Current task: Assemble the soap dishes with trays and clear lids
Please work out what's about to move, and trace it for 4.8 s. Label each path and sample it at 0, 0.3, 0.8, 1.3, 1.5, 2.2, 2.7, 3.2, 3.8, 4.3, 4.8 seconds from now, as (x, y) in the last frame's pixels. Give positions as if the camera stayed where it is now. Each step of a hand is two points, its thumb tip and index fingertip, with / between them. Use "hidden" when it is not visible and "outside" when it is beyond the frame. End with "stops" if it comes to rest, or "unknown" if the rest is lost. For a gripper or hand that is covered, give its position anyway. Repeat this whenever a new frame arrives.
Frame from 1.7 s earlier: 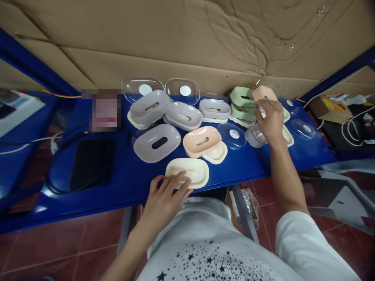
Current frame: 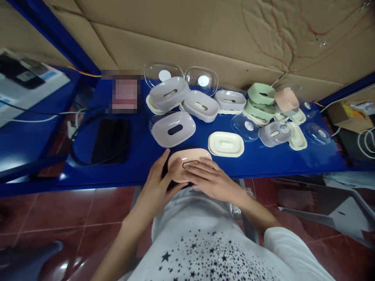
peach soap dish: (189, 165) (190, 166) (193, 164) (188, 168) (188, 168) (188, 169) (189, 168) (184, 155) (169, 138) stops
clear lid with sticker: hidden hidden hidden (171, 128) (172, 128) (182, 163) (189, 165) (184, 152) (169, 134) stops
cream drip tray: (226, 144) (226, 144) (226, 144) (226, 144) (226, 144) (226, 144) (226, 144) (226, 144) (229, 145) (219, 145) (209, 157)
lavender soap dish: (173, 130) (173, 130) (173, 130) (184, 125) (200, 110) (219, 116) stops
clear lid with sticker: (246, 127) (246, 127) (246, 127) (246, 127) (246, 127) (246, 127) (246, 127) (246, 127) (246, 127) (249, 127) (229, 149)
left hand: (182, 180)/(182, 160) (182, 181)/(180, 160) (179, 177)/(177, 156) (163, 140)/(158, 118) (170, 141)/(165, 122) (176, 182)/(171, 166) (184, 184)/(181, 169) (181, 170)/(173, 156) (170, 154)/(155, 131) (209, 174)/(214, 157) (196, 171)/(199, 164)
right hand: (194, 185)/(182, 179) (215, 131)/(205, 119) (206, 128)/(202, 114) (199, 136)/(194, 130) (207, 129)/(204, 119) (203, 185)/(187, 166) (209, 174)/(196, 171) (203, 165)/(189, 153) (230, 156)/(229, 138) (244, 143)/(246, 128) (242, 161)/(240, 144)

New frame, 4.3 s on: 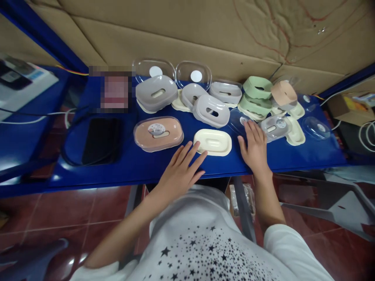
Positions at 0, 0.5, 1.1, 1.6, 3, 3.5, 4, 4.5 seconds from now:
cream drip tray: (213, 142) (201, 154) (191, 154) (192, 155) (195, 159) (180, 160) hidden hidden
lavender soap dish: (194, 96) (194, 96) (194, 96) (194, 96) hidden (202, 151) (198, 157) (199, 161)
clear lid with sticker: (243, 123) (221, 146) (199, 154) (211, 151) hidden (237, 139) (238, 137) (200, 159)
left hand: (203, 171)/(207, 154) (189, 169)/(192, 162) (191, 171)/(191, 154) (191, 170)/(192, 154) (189, 171)/(190, 170) (192, 172)/(184, 146) (191, 173)/(195, 160) (193, 177)/(186, 146)
right hand: (239, 139)/(240, 123) (237, 157)/(233, 140) (208, 173)/(198, 157) (221, 168)/(215, 154) unknown

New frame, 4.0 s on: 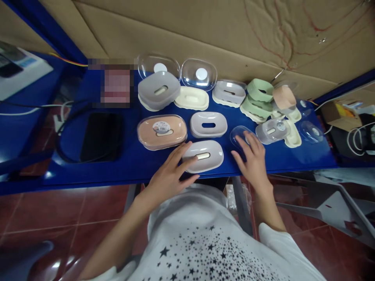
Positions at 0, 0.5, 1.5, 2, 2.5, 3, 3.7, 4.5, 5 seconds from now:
lavender soap dish: (209, 125) (209, 125) (209, 125) (209, 125) (209, 125) (209, 125) (222, 141) (211, 160) (210, 161)
lavender soap dish: (203, 156) (204, 160) (204, 160) (199, 155) (184, 158) (177, 144) stops
clear lid with sticker: (243, 138) (207, 158) (204, 158) (200, 154) (185, 156) (178, 141) stops
cream drip tray: (191, 98) (191, 98) (191, 98) (191, 99) (199, 101) (243, 148) (214, 165) hidden hidden
clear lid with sticker: (199, 74) (199, 74) (199, 74) (199, 74) (199, 74) (199, 74) (199, 74) (199, 74) (213, 109)
left hand: (195, 173)/(200, 159) (197, 176)/(193, 145) (195, 175)/(195, 148) (192, 170)/(191, 148) (175, 173)/(171, 151) (173, 162)/(162, 138) (200, 176)/(205, 168) (200, 175)/(203, 166) (199, 174)/(201, 165)
right hand: (231, 155)/(232, 139) (214, 175)/(206, 162) (220, 163)/(205, 148) (191, 87)/(191, 77) (208, 107)/(203, 104) (242, 164)/(238, 155) (227, 158)/(223, 147) (223, 146)/(213, 137) (230, 111)/(225, 106)

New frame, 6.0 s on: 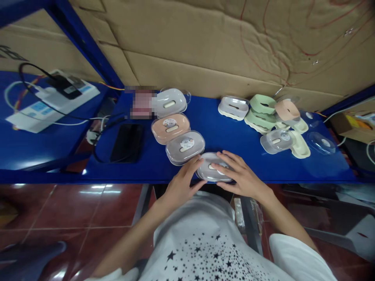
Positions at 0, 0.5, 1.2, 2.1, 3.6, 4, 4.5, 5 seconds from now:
lavender soap dish: (215, 168) (217, 166) (226, 157) (237, 125) stops
lavender soap dish: (185, 148) (185, 148) (185, 148) (205, 137) (207, 125) stops
clear lid with sticker: (186, 144) (186, 144) (186, 144) (205, 135) (208, 122) stops
clear lid with sticker: (216, 166) (217, 164) (227, 155) (239, 121) stops
lavender soap dish: (169, 103) (169, 103) (169, 103) (174, 101) (176, 163) (179, 160) (222, 153) (222, 160)
cream drip tray: hidden hidden hidden (172, 112) (219, 159) (224, 159) (223, 168) hidden
left hand: (205, 180)/(204, 159) (205, 179)/(205, 159) (190, 173)/(194, 160) (170, 107)/(165, 95) (160, 160)/(163, 153) (180, 176)/(178, 164) (215, 169)/(220, 158) (212, 174)/(220, 159)
right hand: (219, 184)/(211, 167) (220, 181)/(211, 165) (227, 172)/(225, 153) (202, 145)/(195, 134) (223, 176)/(221, 158) (227, 174)/(223, 159) (229, 175)/(230, 158) (228, 179)/(222, 169)

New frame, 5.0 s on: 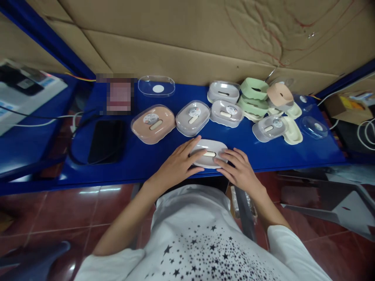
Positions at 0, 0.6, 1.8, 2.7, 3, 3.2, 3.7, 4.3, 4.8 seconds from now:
lavender soap dish: (210, 154) (187, 162) (196, 161) (183, 138) stops
clear lid with sticker: (156, 86) (148, 86) (196, 159) (183, 135) stops
cream drip tray: (292, 130) (292, 130) (292, 130) (292, 130) (292, 130) (290, 132) (226, 164) (198, 165) (196, 166)
lavender soap dish with clear lid: (269, 128) (269, 128) (269, 128) (255, 136) stops
left hand: (202, 168)/(209, 152) (183, 176)/(184, 157) (194, 176)/(185, 148) (189, 171)/(200, 163) (202, 177)/(212, 173) (198, 172)/(205, 163) (212, 180)/(220, 171) (189, 180)/(195, 176) (189, 179)/(190, 166)
right hand: (219, 172)/(212, 162) (160, 91)/(165, 89) (199, 177)/(195, 153) (242, 154)/(245, 137) (272, 139)/(272, 125) (282, 139)/(285, 133) (229, 182)/(221, 175) (229, 88)/(228, 78) (235, 89)/(233, 87)

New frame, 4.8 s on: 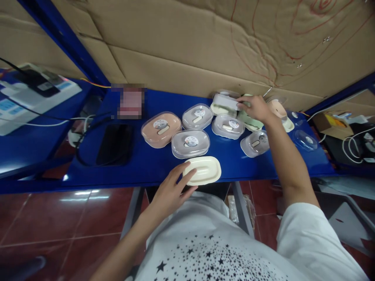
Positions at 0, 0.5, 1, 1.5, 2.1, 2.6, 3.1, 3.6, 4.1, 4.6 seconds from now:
lavender soap dish: (226, 103) (214, 169) (202, 166) (205, 167) (205, 167) (204, 166) (204, 169) (205, 168) (205, 166) (199, 146)
cream drip tray: (202, 170) (192, 170) hidden hidden hidden hidden hidden hidden hidden hidden
clear lid with sticker: hidden (225, 95) (225, 95) (225, 95) (224, 95) (227, 95) (206, 161) (205, 165) (205, 164) (200, 143)
left hand: (193, 183)/(196, 170) (194, 184)/(190, 163) (195, 184)/(196, 167) (194, 181)/(198, 173) (193, 181)/(197, 173) (194, 180)/(197, 171) (195, 182)/(193, 165) (194, 180)/(193, 165) (192, 181)/(193, 164) (198, 169)/(198, 148)
right hand: (237, 102)/(235, 101) (232, 182)/(225, 176) (215, 178)/(208, 171) (227, 160)/(220, 151) (225, 98)/(231, 89) (229, 89)/(234, 90) (214, 171)/(208, 164) (204, 185)/(196, 172) (205, 183)/(199, 170) (206, 157)/(196, 144)

